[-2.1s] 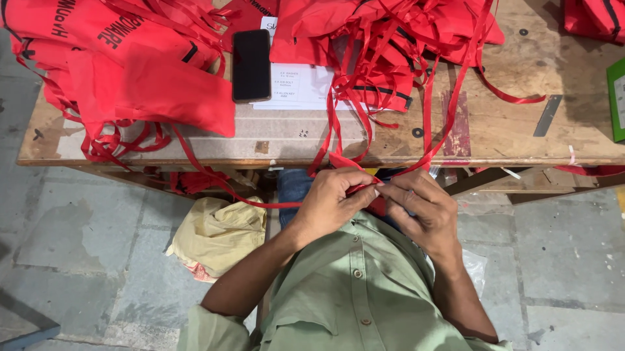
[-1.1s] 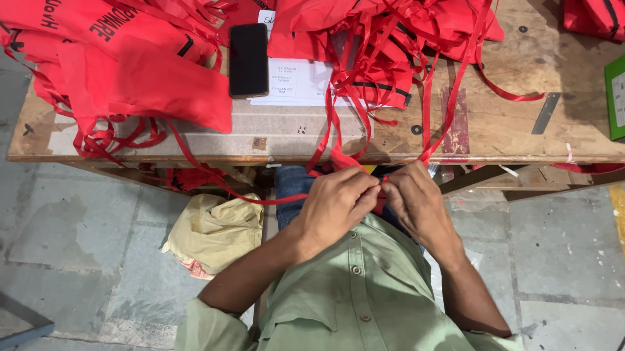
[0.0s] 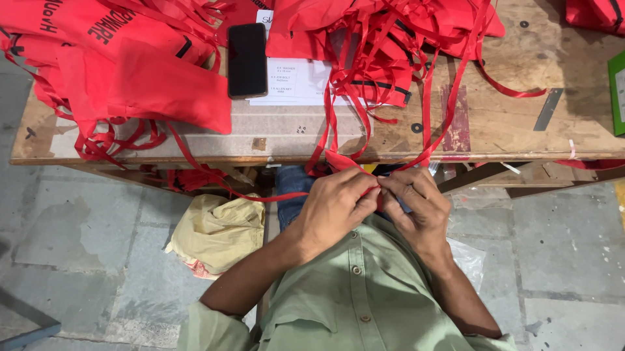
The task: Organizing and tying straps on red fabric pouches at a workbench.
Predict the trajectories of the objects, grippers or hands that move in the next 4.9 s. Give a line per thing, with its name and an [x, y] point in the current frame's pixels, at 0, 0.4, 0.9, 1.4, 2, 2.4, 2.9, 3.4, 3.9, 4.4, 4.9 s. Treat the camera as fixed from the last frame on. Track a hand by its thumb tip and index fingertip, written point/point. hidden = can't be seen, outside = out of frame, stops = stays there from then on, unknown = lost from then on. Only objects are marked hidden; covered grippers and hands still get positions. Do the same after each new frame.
red fabric pouch: [353, 177] [356, 176] [370, 193] [353, 171] [359, 174] [448, 140] [535, 42] stops
flat metal cutter blade: [548, 109] [548, 109] [548, 109] [548, 109] [548, 109] [548, 109] [552, 105] [556, 102] [556, 128] [411, 180] [407, 208]
long red ribbon: [266, 199] [268, 198] [269, 201] [273, 199] [274, 197] [285, 184] [428, 147] [303, 183] [301, 187] [299, 198] [304, 188]
left hand: [375, 195]/[374, 184] [376, 195]/[378, 183] [375, 186]/[382, 185] [388, 198]/[391, 193] [386, 187]/[388, 185] [406, 196]/[408, 191] [406, 167]/[410, 160] [420, 198]/[427, 189] [415, 202]/[422, 197] [410, 217]/[411, 207] [410, 219]/[420, 197]
right hand: [385, 193]/[385, 178] [385, 189]/[388, 179] [391, 192]/[397, 184] [400, 201]/[402, 194] [402, 207]/[412, 184] [488, 150]/[491, 125] [521, 100]/[537, 79] [499, 156]/[543, 112] [547, 158]/[557, 141] [434, 198]/[444, 173] [431, 229]/[454, 194]

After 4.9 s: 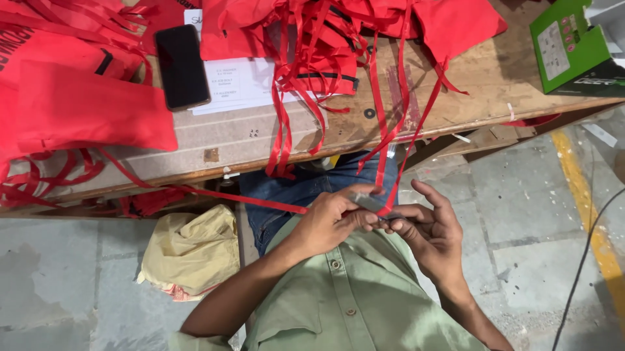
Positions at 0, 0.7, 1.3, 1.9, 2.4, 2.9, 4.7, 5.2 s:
red fabric pouch: [461, 24] [461, 24] [461, 24] [461, 24] [461, 24] [461, 24] [478, 18] outside
flat metal cutter blade: [371, 205] [409, 213] [400, 207] hidden hidden [417, 180] hidden [475, 72]
long red ribbon: [264, 203] [266, 204] [257, 206] [268, 198] [273, 191] [271, 193] [167, 237] [155, 234]
left hand: [376, 216]/[382, 192] [417, 243]/[436, 206] [400, 232]/[410, 158] [403, 202]/[395, 193] [406, 198]/[380, 193] [404, 200]/[389, 193] [281, 214]/[272, 187] [273, 208]/[270, 186]
right hand: [398, 222]/[414, 183] [435, 223]/[458, 201] [416, 215]/[416, 207] [416, 197]/[422, 198] [418, 192]/[426, 195] [421, 186]/[430, 189] [476, 51]/[483, 57] unknown

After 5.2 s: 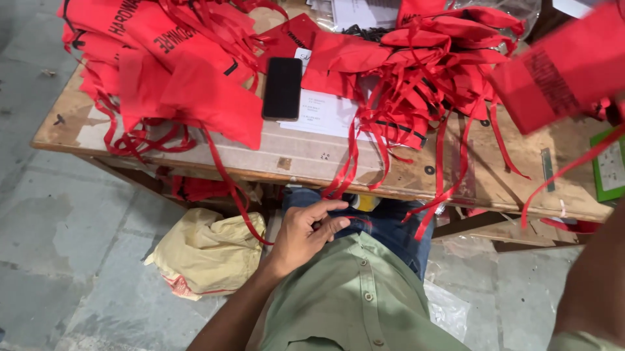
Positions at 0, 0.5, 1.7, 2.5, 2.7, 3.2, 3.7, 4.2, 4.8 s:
red fabric pouch: [517, 84] [487, 34] hidden hidden hidden hidden hidden hidden hidden
red fabric pouch: hidden hidden [570, 66] [501, 168] stops
long red ribbon: [244, 214] [250, 202] [271, 202] [312, 213] [312, 223] [286, 215] [289, 202] [290, 196] [272, 208]
left hand: [348, 224]/[347, 205] [348, 230]/[354, 217] [381, 242]/[385, 236] [431, 234]/[436, 240] [427, 238]/[432, 245] [403, 250]/[426, 235] [394, 236]/[402, 228] [391, 237]/[381, 232] [377, 257]/[388, 243]

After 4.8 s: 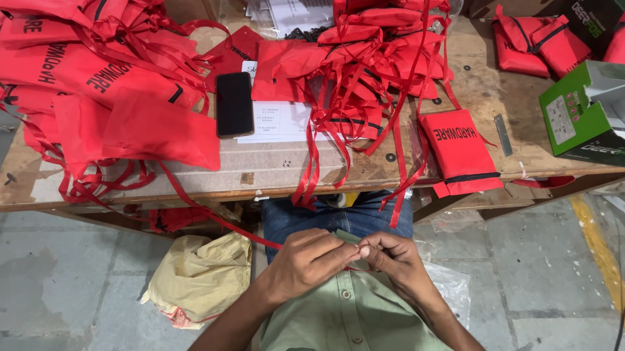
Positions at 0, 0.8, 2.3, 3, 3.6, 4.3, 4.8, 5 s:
long red ribbon: [244, 233] [243, 235] [244, 232] [249, 229] [247, 234] [273, 223] [305, 224] [304, 226]
left hand: [352, 264]/[359, 248] [343, 266]/[356, 248] [350, 261]/[350, 248] [354, 245]/[347, 246] [354, 258]/[372, 241] [391, 228]/[382, 224] [434, 195]/[438, 182] [431, 194]/[436, 188]
right hand: [367, 251]/[360, 251] [360, 260]/[355, 255] [359, 253]/[354, 248] [358, 252]/[358, 245] [374, 249]/[367, 247] [391, 240]/[393, 235] [463, 228]/[457, 230] [459, 227]/[452, 228]

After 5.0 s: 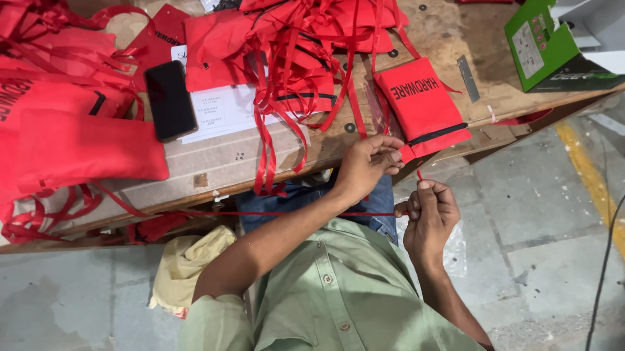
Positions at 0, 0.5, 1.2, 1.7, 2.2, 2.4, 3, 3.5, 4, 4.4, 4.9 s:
long red ribbon: [269, 214] [264, 213] [276, 205] [276, 206] [277, 206] [277, 206] [277, 205] stops
left hand: [397, 153]/[402, 145] [401, 155]/[402, 151] [402, 153]/[402, 152] [403, 153]/[403, 152] [407, 151]/[412, 143] [409, 149]/[414, 142] [408, 150]/[411, 145] [407, 149]/[410, 145] [407, 150]/[408, 143] [411, 153]/[408, 136] [400, 144]/[402, 138]
right hand: [427, 184]/[421, 187] [424, 181]/[416, 183] [414, 170]/[413, 169] [412, 167]/[430, 156] [417, 166]/[419, 165] [423, 167]/[423, 166] [434, 173]/[432, 167] [427, 165]/[426, 161] [420, 159]/[445, 138] [418, 154]/[447, 124] [414, 155]/[440, 125]

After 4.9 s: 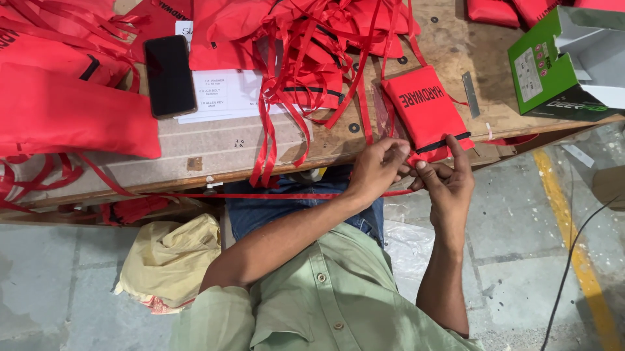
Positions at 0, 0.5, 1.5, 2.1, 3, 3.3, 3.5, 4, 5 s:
red fabric pouch: [427, 112] [426, 114] [432, 111] [436, 146] [339, 200] [332, 204] [324, 208] [333, 203] [351, 207]
long red ribbon: [278, 196] [277, 195] [269, 209] [245, 188] [188, 229] [183, 225] [179, 239] [194, 232] [209, 233]
left hand: [408, 151]/[409, 146] [406, 148]/[404, 150] [408, 157]/[401, 144] [427, 137]/[432, 128] [348, 166]/[348, 182] [340, 161]/[345, 174] [343, 173]/[354, 178] [334, 173]/[346, 180] [357, 190]/[368, 187]
right hand: [421, 163]/[447, 137] [416, 165]/[441, 137] [414, 146]/[408, 142] [466, 133]/[472, 123] [386, 176]/[383, 175] [351, 192]/[352, 187] [352, 187]/[349, 182] [373, 173]/[371, 168] [369, 176]/[363, 171]

